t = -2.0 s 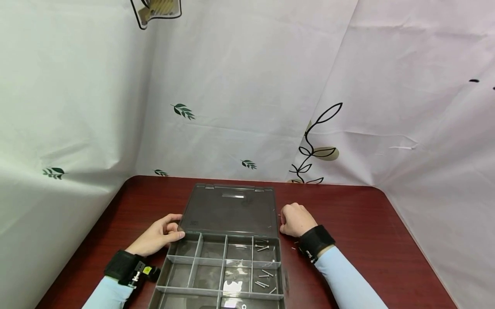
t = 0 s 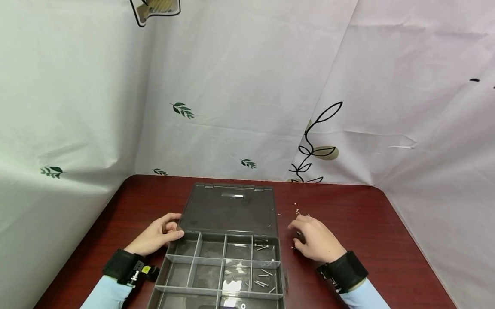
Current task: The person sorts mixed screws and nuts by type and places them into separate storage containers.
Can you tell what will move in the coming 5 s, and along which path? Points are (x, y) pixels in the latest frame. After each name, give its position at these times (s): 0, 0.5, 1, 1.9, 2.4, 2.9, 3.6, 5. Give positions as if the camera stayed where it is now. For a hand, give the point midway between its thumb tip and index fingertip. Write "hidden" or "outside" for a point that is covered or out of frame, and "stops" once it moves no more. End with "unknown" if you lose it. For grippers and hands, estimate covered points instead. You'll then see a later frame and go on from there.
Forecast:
thin silver screw: (295, 242) (295, 242) (297, 244) (246, 263) hidden hidden hidden hidden
thin silver screw: (292, 247) (292, 247) (292, 247) (292, 247) hidden hidden (293, 247) (260, 260)
right hand: (294, 237) (297, 245) (304, 248) (249, 268) (260, 253) (287, 241) (295, 250) (266, 263)

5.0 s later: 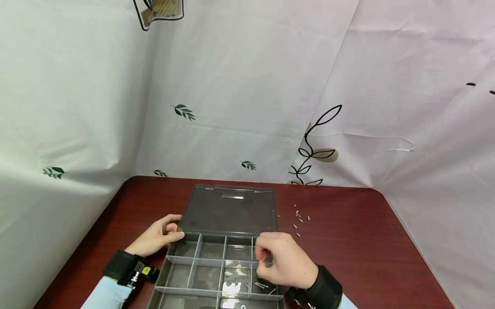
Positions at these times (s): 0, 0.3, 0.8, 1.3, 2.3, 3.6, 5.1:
thin silver screw: (261, 261) (243, 264) hidden hidden hidden hidden hidden
thin silver screw: (298, 215) (298, 215) hidden hidden (296, 216) (261, 233) hidden
right hand: (267, 263) (245, 269) (268, 232) (296, 216) (299, 217) (264, 235) (275, 229)

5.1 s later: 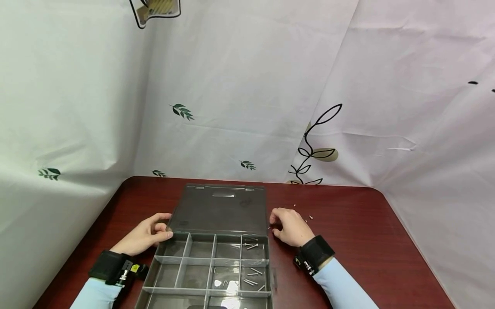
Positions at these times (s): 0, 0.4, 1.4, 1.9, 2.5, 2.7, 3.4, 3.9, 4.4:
thin silver screw: (270, 227) (270, 227) (264, 251) hidden hidden hidden hidden hidden hidden
right hand: (275, 229) (274, 230) (270, 255) (242, 274) (251, 254) (263, 238) (281, 218) stops

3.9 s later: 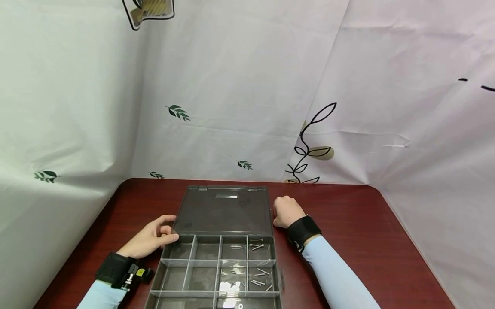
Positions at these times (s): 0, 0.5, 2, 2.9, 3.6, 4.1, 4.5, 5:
tiny silver screw: hidden hidden hidden (272, 209) (247, 220) (222, 240) (204, 254) (204, 254)
right hand: (279, 220) (279, 219) (268, 206) (276, 212) (251, 221) (213, 236) (242, 218) (284, 205)

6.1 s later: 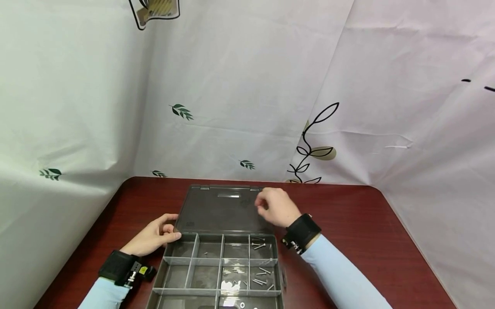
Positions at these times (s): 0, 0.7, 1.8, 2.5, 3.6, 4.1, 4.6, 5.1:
short silver screw: (306, 218) (306, 218) hidden (307, 220) (299, 228) (247, 228) (213, 252) (213, 252)
right hand: (259, 209) (210, 242) (303, 222) (310, 223) (305, 231) (253, 229) (218, 236) (270, 220)

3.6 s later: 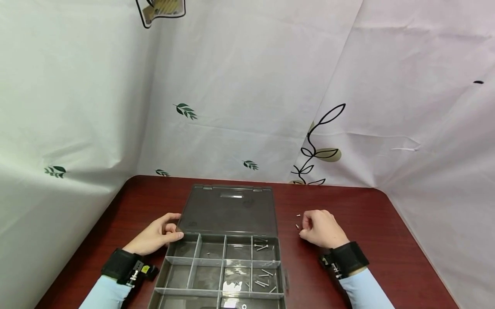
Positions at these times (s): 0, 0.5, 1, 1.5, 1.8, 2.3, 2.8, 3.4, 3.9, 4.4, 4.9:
short silver screw: (302, 230) (250, 229) (216, 252) stops
short thick silver screw: (314, 217) (314, 217) (314, 217) (314, 217) (313, 217) (313, 218) (311, 223) (262, 230) (219, 264) (205, 280) (205, 280)
right hand: (309, 233) (256, 230) (221, 237) (273, 222) (303, 218) (315, 220) (315, 227) (267, 234) (222, 267) (221, 253) (278, 213)

